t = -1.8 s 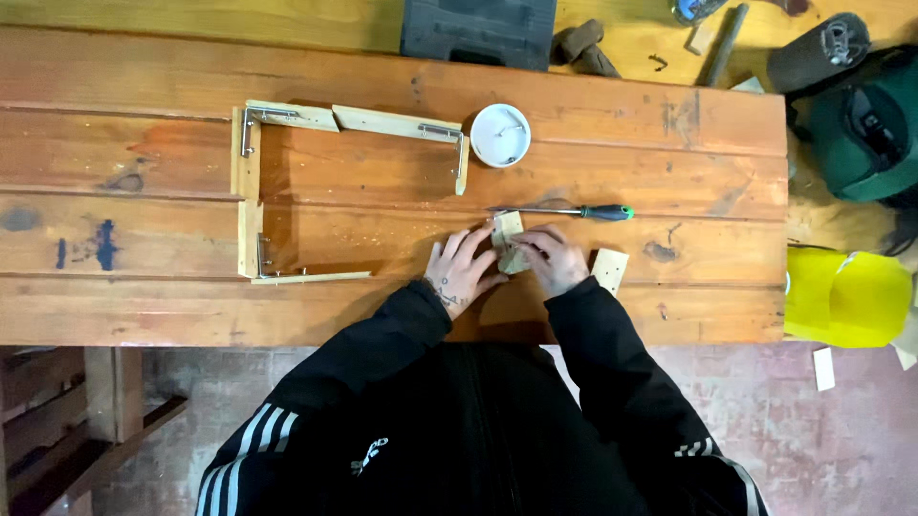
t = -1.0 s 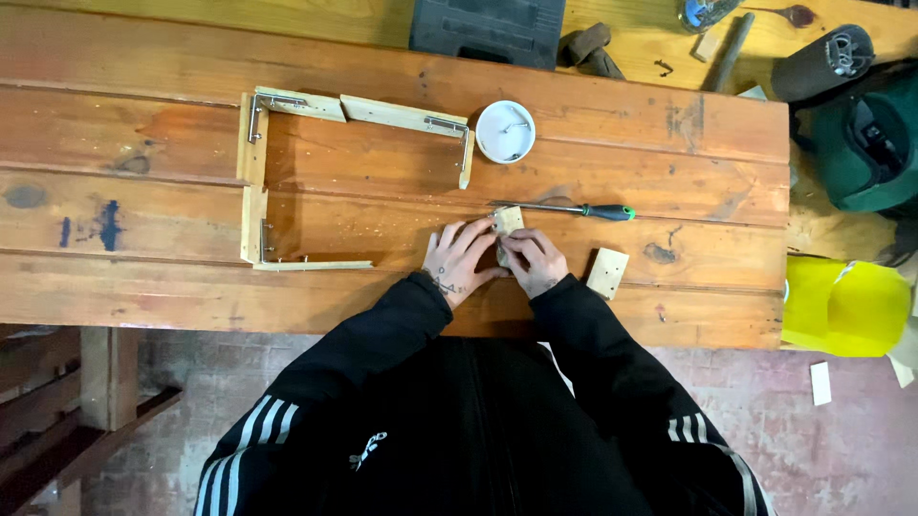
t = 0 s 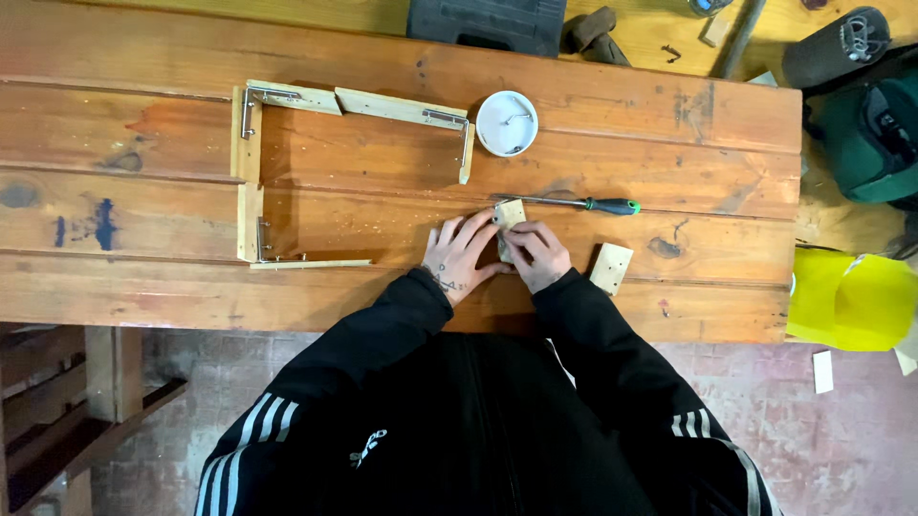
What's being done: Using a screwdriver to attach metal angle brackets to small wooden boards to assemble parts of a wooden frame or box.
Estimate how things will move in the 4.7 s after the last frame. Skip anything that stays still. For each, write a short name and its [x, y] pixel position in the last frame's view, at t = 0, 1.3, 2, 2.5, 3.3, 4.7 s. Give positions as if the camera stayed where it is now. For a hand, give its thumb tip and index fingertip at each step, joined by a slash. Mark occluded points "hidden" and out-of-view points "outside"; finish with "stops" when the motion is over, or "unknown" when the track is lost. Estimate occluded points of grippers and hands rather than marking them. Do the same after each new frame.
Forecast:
green and black screwdriver: [588, 204] [588, 204] [588, 204] [588, 204] [588, 204] [610, 194]
left hand: [507, 267]/[496, 227] [511, 266]/[493, 222] [513, 271]/[497, 222] [508, 267]/[497, 235] [513, 267]/[494, 237] [499, 221]/[494, 211]
right hand: [507, 235]/[505, 236] [502, 247]/[509, 237] [508, 113]/[511, 110] [502, 219]/[503, 213] [504, 225]/[493, 210] [617, 185]/[639, 156]

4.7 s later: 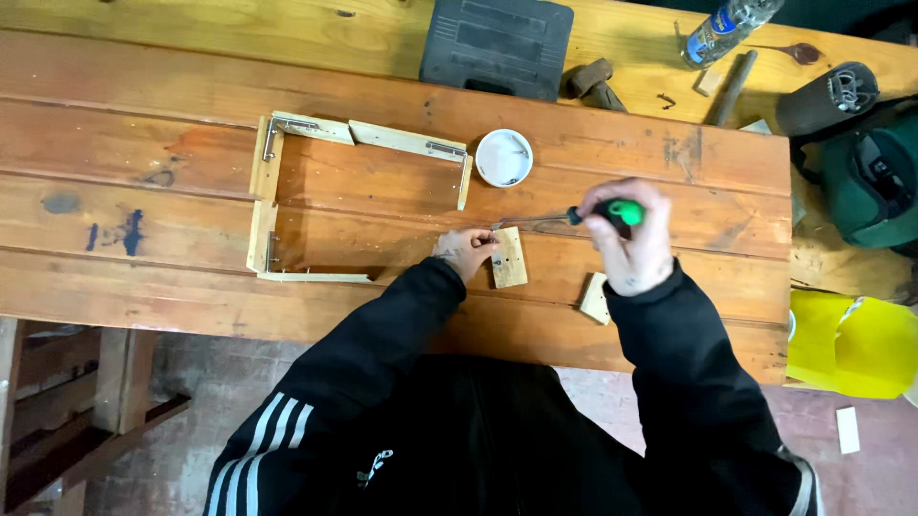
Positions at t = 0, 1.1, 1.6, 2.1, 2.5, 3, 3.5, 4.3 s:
green and black screwdriver: [577, 215] [507, 217] [491, 228] [491, 230] [509, 216] [488, 239] [486, 242] [489, 228]
right hand: [592, 211]/[612, 186] [522, 220]/[511, 205] [492, 214]/[522, 191] [496, 223]/[504, 211] [502, 224]/[531, 196] [484, 236]/[503, 220] [483, 222]/[515, 203] [491, 228]/[497, 203]

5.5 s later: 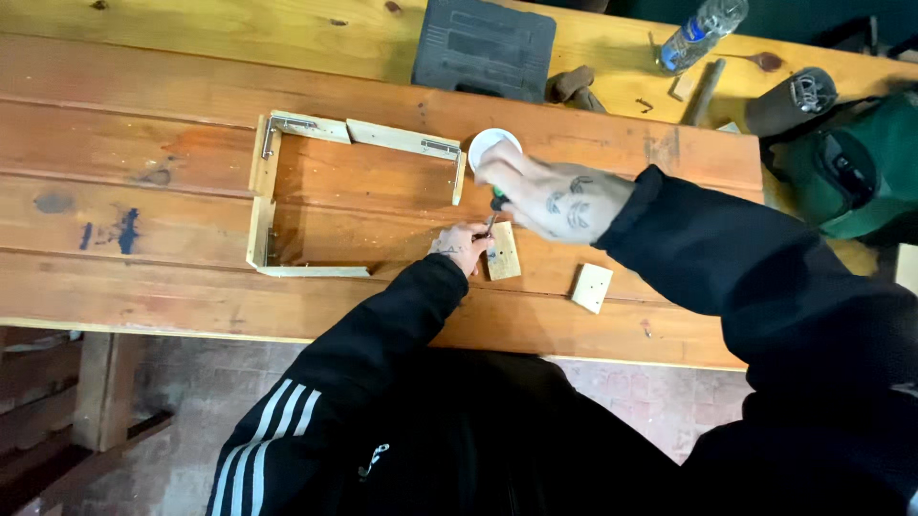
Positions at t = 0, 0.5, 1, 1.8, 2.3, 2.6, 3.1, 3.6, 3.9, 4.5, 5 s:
green and black screwdriver: [496, 205] [499, 219] [497, 220] [531, 195] [557, 213] [595, 222] [574, 241] [535, 237] [527, 240] [538, 229] [539, 223]
left hand: [491, 243]/[491, 233] [490, 245]/[487, 234] [490, 245]/[487, 231] [492, 246]/[490, 228] [500, 265]/[504, 251] [502, 262]/[499, 254] [501, 265]/[505, 258] [501, 265]/[502, 256] [503, 264]/[502, 256] [494, 269]/[501, 263] [501, 265]/[503, 255]
right hand: [507, 213]/[491, 188] [489, 235]/[496, 202] [492, 208]/[521, 195] [512, 200]/[557, 192] [556, 201]/[583, 186] [627, 212]/[633, 194] [589, 237]/[604, 228] [556, 246]/[548, 244] [523, 255]/[534, 238] [564, 238]/[551, 230] [560, 234]/[552, 223]

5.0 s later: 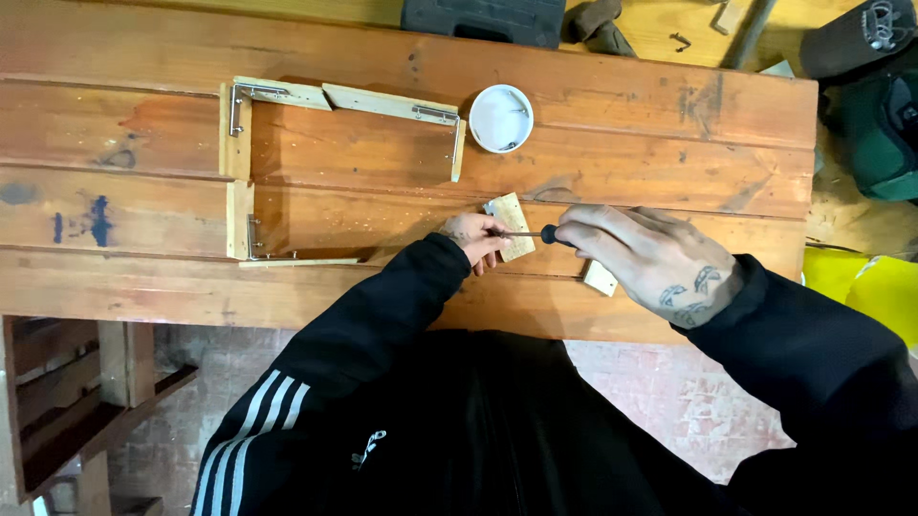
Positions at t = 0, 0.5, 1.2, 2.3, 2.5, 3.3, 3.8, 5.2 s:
green and black screwdriver: [549, 234] [545, 241] [662, 183] [653, 192] stops
small wooden board: [511, 226] [511, 227] [516, 226] [608, 276] [648, 291] [612, 260] [602, 234] [508, 210]
small wooden board: [601, 278] [601, 278] [601, 278] [601, 278] [601, 278] [497, 240] [498, 232] [504, 240]
metal angle bracket: [491, 212] [491, 212] [499, 215] [584, 281] [621, 295] [587, 279] [574, 246] [511, 228]
left hand: [508, 243]/[510, 231] [506, 243]/[508, 233] [509, 246]/[508, 223] [565, 271]/[551, 268] [608, 297]/[594, 295] [502, 272]/[483, 241] [465, 246]/[474, 229] [499, 253]/[494, 248]
right hand: [576, 243]/[566, 230] [568, 250]/[558, 241] [700, 190]/[710, 168] [589, 294]/[597, 272] [636, 288]/[630, 281] [596, 273]/[603, 266] [587, 241]/[595, 234] [512, 210]/[520, 208]

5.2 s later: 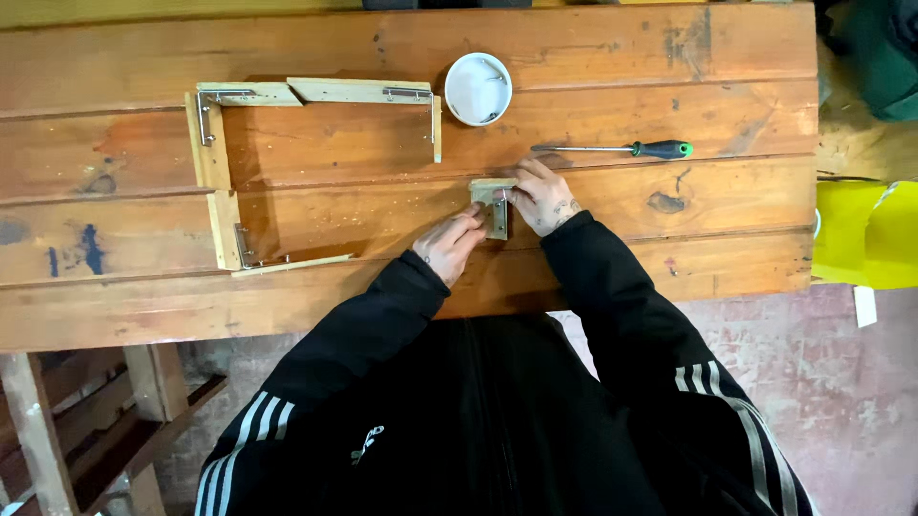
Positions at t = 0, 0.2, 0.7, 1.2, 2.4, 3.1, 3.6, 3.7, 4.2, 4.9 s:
left hand: [489, 233]/[483, 229] [489, 234]/[486, 230] [477, 233]/[495, 228] [480, 234]/[501, 226] [475, 234]/[501, 216] [486, 231]/[502, 214] [488, 233]/[490, 204] [490, 231]/[489, 205] [489, 229]/[498, 210] [493, 231]/[500, 215]
right hand: [499, 186]/[507, 183] [501, 186]/[506, 180] [499, 184]/[500, 173] [499, 182]/[499, 173] [522, 67]/[517, 51] [509, 222]/[512, 219] [499, 232]/[519, 216] [500, 221]/[508, 204] [536, 173]/[553, 178] [464, 97]/[471, 88]

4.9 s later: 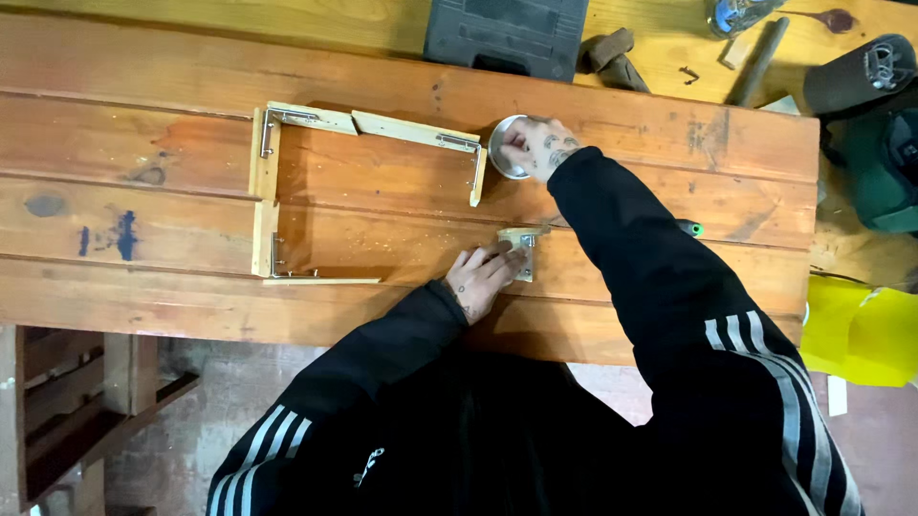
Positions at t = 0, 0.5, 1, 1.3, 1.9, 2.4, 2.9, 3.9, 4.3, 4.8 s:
right hand: [501, 150]/[508, 143] [515, 155]/[512, 138] [520, 141]/[520, 136] [502, 144]/[502, 138] [507, 150]/[505, 141] [546, 144]/[550, 127] [553, 255]/[555, 247] [521, 248]/[539, 250] [532, 248]/[533, 244] [530, 245]/[530, 244]

